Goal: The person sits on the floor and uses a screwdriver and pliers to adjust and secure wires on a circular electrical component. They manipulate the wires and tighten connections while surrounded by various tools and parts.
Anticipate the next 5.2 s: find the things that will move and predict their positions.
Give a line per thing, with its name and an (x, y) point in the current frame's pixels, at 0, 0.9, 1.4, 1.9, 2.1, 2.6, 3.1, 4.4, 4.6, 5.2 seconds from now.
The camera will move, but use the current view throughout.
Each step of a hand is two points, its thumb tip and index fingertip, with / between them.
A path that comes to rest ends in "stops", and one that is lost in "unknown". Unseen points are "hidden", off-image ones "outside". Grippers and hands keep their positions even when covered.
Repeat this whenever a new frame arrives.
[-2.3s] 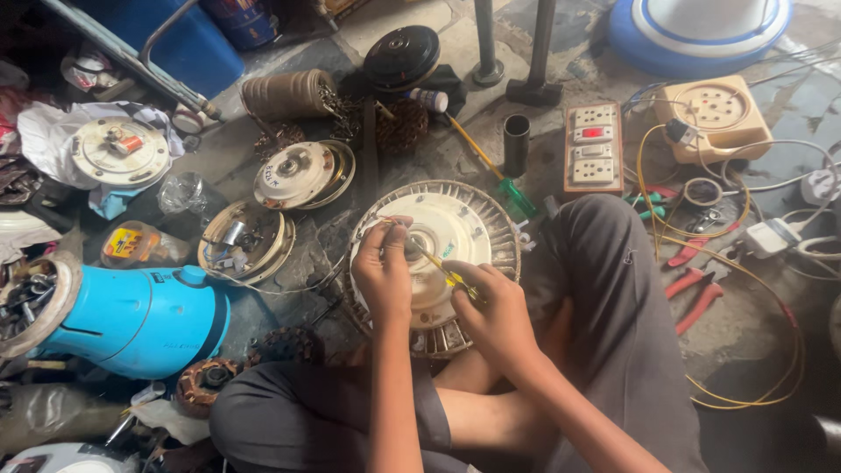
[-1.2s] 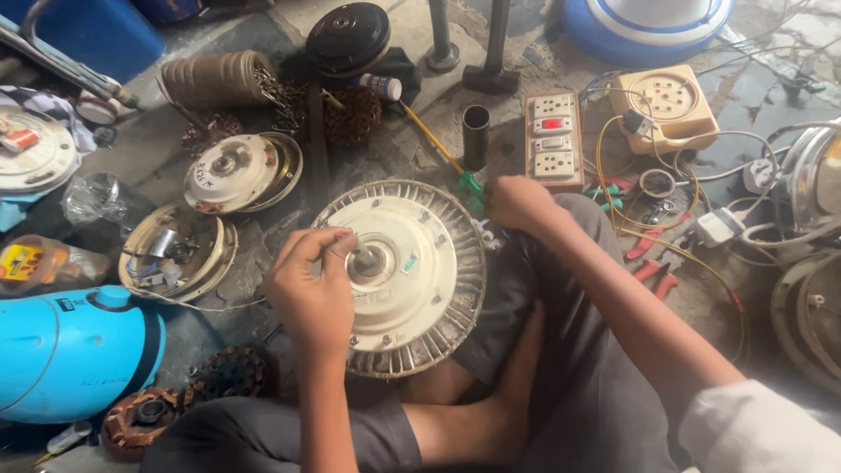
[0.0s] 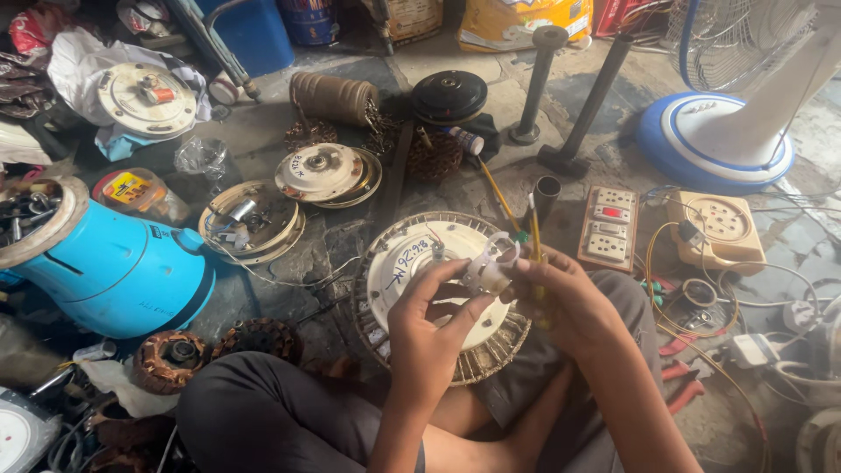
small yellow-handled screwdriver: (536, 256) (544, 330) (556, 334) (496, 333) (497, 245) (467, 246) (480, 243) (462, 261) (481, 244) (487, 235)
white plastic terminal bracket: (490, 267) (488, 352) (504, 327) (432, 279) (395, 240) (398, 237) (421, 251) (443, 250) (443, 246) (434, 242)
left hand: (492, 301)/(472, 261) (480, 369)/(467, 334) (436, 305)/(430, 283) (427, 285)/(425, 263) (377, 234)/(390, 223) (376, 231)/(388, 228) (405, 245)/(418, 230) (441, 249)/(433, 239) (444, 264)/(428, 235) (441, 273)/(417, 231)
right hand: (524, 262)/(509, 251) (527, 351)/(513, 326) (523, 357)/(530, 331) (472, 324)/(479, 303) (463, 249)/(459, 235) (431, 252)/(429, 243) (444, 252)/(446, 244) (461, 267)/(454, 242) (455, 252)/(451, 226) (449, 241)/(447, 222)

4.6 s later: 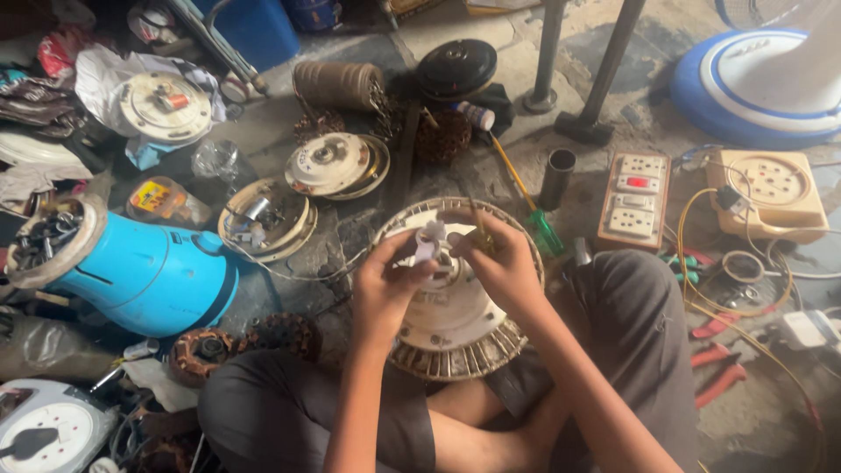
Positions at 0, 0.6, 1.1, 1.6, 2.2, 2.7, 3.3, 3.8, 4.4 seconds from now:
small yellow-handled screwdriver: (481, 235) (484, 227) (493, 237) (571, 195) (539, 224) (546, 218) (526, 224) (507, 230) (497, 230)
white plastic terminal bracket: (431, 244) (425, 246) (425, 248) (503, 186) (462, 233) (477, 225) (446, 235) (433, 245) (429, 247)
cream ceiling fan motor with green sticker: (444, 279) (444, 279) (444, 279) (437, 280) (431, 273) (419, 261) (429, 274) (434, 263) (431, 253)
left hand: (436, 262)/(423, 230) (432, 272)/(407, 228) (417, 285)/(399, 240) (430, 256)/(435, 240) (428, 234)/(443, 236) (399, 210)/(414, 208) (432, 243)/(440, 234) (429, 245)/(439, 232) (431, 248)/(431, 234)
right hand: (453, 246)/(448, 218) (444, 235)/(442, 215) (450, 238)/(452, 220) (521, 175)/(530, 151) (484, 222)/(489, 201) (496, 215)/(503, 196) (471, 226)/(477, 205) (456, 232)/(456, 214) (451, 231)/(448, 213)

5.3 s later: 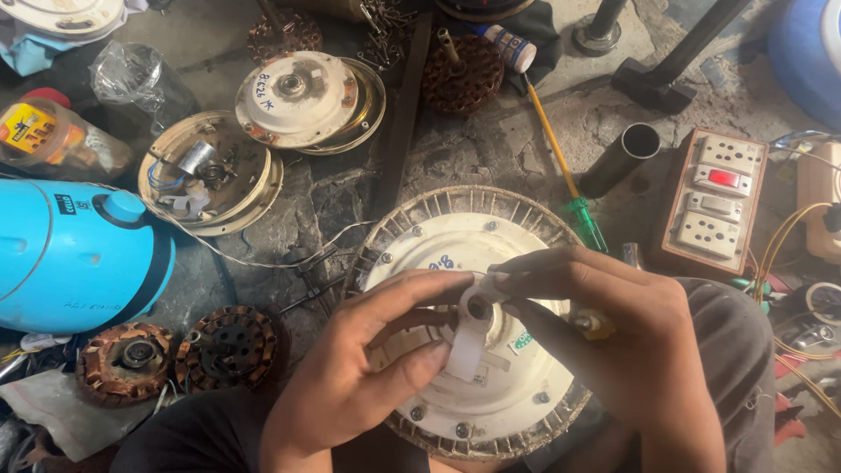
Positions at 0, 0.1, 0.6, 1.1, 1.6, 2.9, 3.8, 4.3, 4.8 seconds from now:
small yellow-handled screwdriver: (591, 322) (592, 319) (605, 318) (603, 297) (590, 390) (521, 396) (652, 393) (588, 390) (551, 373)
white plastic terminal bracket: (473, 322) (473, 322) (473, 315) (475, 313) (479, 328) (477, 324) (478, 327) (469, 339) (461, 327)
left hand: (444, 357)/(467, 281) (451, 356)/(466, 279) (438, 319)/(458, 272) (485, 402)/(477, 269) (491, 414)/(485, 274) (503, 411)/(490, 275) (490, 388)/(482, 276) (481, 340)/(482, 302) (458, 312)/(480, 297)
right hand: (516, 308)/(508, 274) (513, 309)/(507, 271) (515, 302)/(520, 267) (520, 296)/(523, 260) (610, 434)/(581, 365) (497, 394)/(526, 362) (636, 417)/(675, 375) (579, 411)/(583, 365) (545, 391)/(541, 348)

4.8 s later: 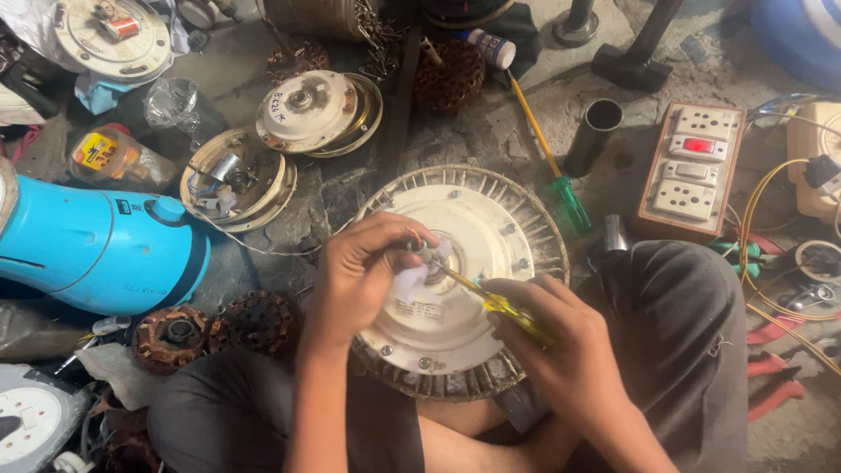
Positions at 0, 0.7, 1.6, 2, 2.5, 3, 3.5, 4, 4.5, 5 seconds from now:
small yellow-handled screwdriver: (502, 306) (491, 313) hidden hidden outside (678, 211) (567, 161) (602, 242) (500, 263) (481, 143)
white plastic terminal bracket: (420, 267) (434, 261) (425, 257) (436, 259) (428, 244) (428, 245) (437, 239) (420, 233) (419, 237) (425, 158)
cream ceiling fan motor with green sticker: (444, 276) (458, 276) (440, 263) (447, 277) (428, 271) (434, 274) (436, 267) (426, 266) (424, 275) (443, 231)
left hand: (418, 254)/(434, 240) (434, 253)/(435, 236) (403, 257)/(390, 256) (420, 267)/(400, 252) (435, 263)/(418, 231) (433, 270)/(422, 234) (436, 272)/(426, 231) (417, 245)/(416, 218) (418, 229)/(417, 219) (407, 131)/(409, 135)
right hand: (498, 323)/(491, 285) (487, 332)/(491, 289) (413, 357)/(412, 338) (449, 389)/(462, 366) outside (667, 233)/(659, 216) (573, 187)/(577, 191) (544, 250)/(544, 230) (453, 283)/(454, 270) (440, 180)/(437, 167)

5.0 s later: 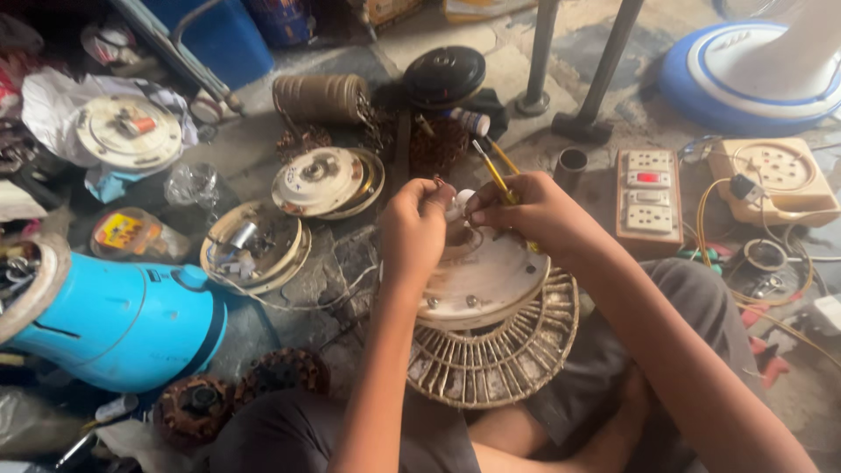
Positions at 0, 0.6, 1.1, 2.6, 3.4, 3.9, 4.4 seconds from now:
small yellow-handled screwdriver: (506, 192) (507, 173) (512, 167) (504, 176) (487, 181) (480, 188) (489, 195)
right hand: (476, 221)/(470, 214) (482, 193)/(477, 187) (487, 192)/(483, 187) (484, 208)/(477, 198) (466, 213)/(468, 209) (466, 217)/(471, 214) (468, 224)/(476, 212)

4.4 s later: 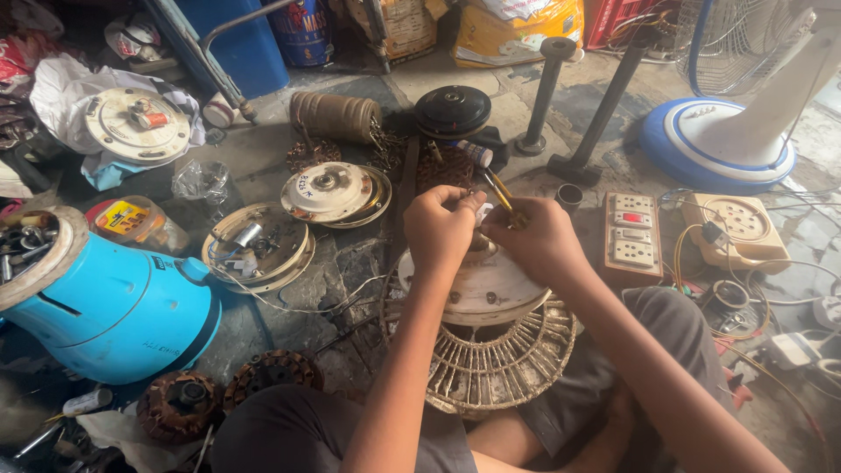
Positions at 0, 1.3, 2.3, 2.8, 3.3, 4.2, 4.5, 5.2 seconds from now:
small yellow-handled screwdriver: (509, 208) (528, 290) (520, 302) (515, 310) (514, 308) (517, 310) (515, 304) (527, 264)
white plastic terminal bracket: (481, 213) (491, 258) (490, 261) (492, 264) (492, 262) (493, 262) (492, 260) (499, 243)
cream ceiling fan motor with green sticker: (474, 273) (485, 298) stops
left hand: (480, 192)/(473, 198) (498, 278)/(485, 252) (490, 288)/(485, 252) (490, 287)/(487, 254) (489, 288)/(486, 254) (490, 287)/(486, 254) (494, 280)/(490, 252) (502, 229)/(492, 226)
right hand: (488, 231)/(495, 222) (504, 285)/(509, 270) (504, 297)/(508, 280) (504, 306)/(511, 279) (501, 304)/(508, 282) (501, 304)/(508, 282) (501, 302)/(507, 278) (504, 266)/(513, 251)

